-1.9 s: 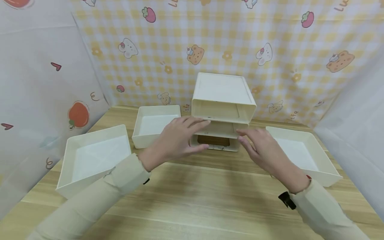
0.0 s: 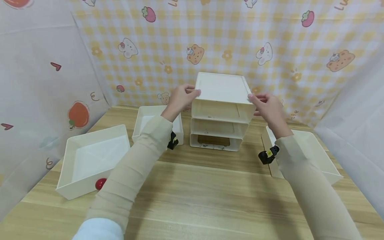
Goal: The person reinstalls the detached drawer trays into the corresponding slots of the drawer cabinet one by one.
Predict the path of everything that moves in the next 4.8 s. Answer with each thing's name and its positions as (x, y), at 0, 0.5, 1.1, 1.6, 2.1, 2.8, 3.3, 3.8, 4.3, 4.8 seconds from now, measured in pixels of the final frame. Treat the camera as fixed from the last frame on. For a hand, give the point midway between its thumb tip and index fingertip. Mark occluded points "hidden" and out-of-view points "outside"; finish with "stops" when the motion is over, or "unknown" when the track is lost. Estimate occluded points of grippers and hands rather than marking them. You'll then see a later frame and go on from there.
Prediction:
cream plastic drawer cabinet: (220, 111) (220, 111) (220, 111) (220, 111) (221, 114) (221, 118) (222, 121) stops
left hand: (196, 88) (196, 89) (196, 90) (196, 91) (196, 93) (196, 97) (195, 99) (196, 97) (184, 98) (157, 107)
right hand: (250, 95) (249, 97) (249, 99) (250, 100) (252, 103) (255, 109) (256, 112) stops

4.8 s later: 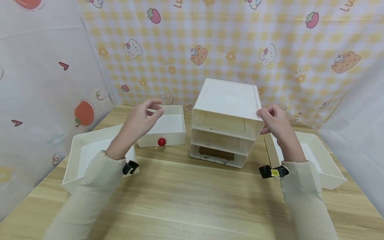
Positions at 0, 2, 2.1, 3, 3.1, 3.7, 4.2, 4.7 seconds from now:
white drawer tray with red knob: (94, 153) (94, 153) (94, 153) (101, 158) (101, 157) (97, 154) (105, 157) (135, 165)
left hand: (160, 106) (63, 164) (63, 165) (59, 165) (58, 163) (52, 158) (59, 160) (93, 165)

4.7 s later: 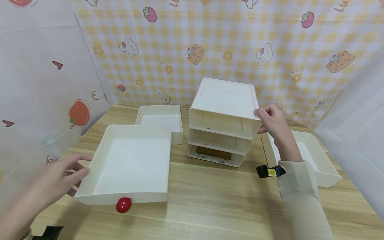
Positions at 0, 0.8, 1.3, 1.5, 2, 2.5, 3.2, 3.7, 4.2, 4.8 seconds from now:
white drawer tray with red knob: (130, 165) (168, 181) (189, 186) (196, 189) (206, 192) (207, 191) (209, 185) (211, 179) (212, 172) (213, 168)
left hand: (88, 166) (131, 172) (154, 174) (161, 176) (170, 180) (172, 179) (175, 174) (179, 168) (181, 160) (184, 154)

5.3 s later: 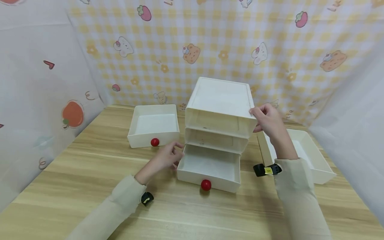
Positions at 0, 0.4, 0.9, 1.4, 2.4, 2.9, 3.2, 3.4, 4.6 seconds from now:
white drawer tray with red knob: (210, 167) (212, 167) (212, 167) (213, 167) (213, 166) (213, 164) (213, 162) (213, 162) (213, 158)
left hand: (181, 152) (192, 158) (201, 176) (201, 175) (202, 173) (202, 168) (201, 164) (202, 162) (203, 153)

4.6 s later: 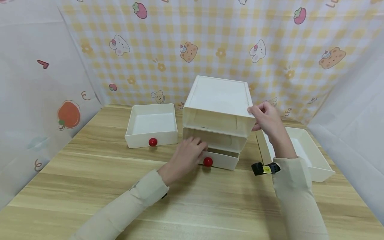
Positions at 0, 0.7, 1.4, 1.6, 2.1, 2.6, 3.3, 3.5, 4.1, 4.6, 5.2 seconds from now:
left hand: (201, 152) (204, 163) (205, 162) (205, 160) (206, 158) (207, 158) (197, 155) (188, 151) (155, 126) (132, 118) (126, 122)

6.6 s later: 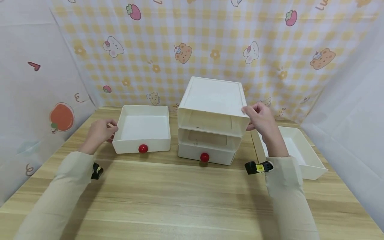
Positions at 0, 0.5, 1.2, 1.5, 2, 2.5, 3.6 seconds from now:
white drawer tray with red knob: (143, 129) (137, 137) (131, 159) (133, 167) (151, 173) (179, 182) (196, 178)
left hand: (114, 128) (103, 135) (90, 156) (90, 162) (109, 166) (138, 167) (157, 163)

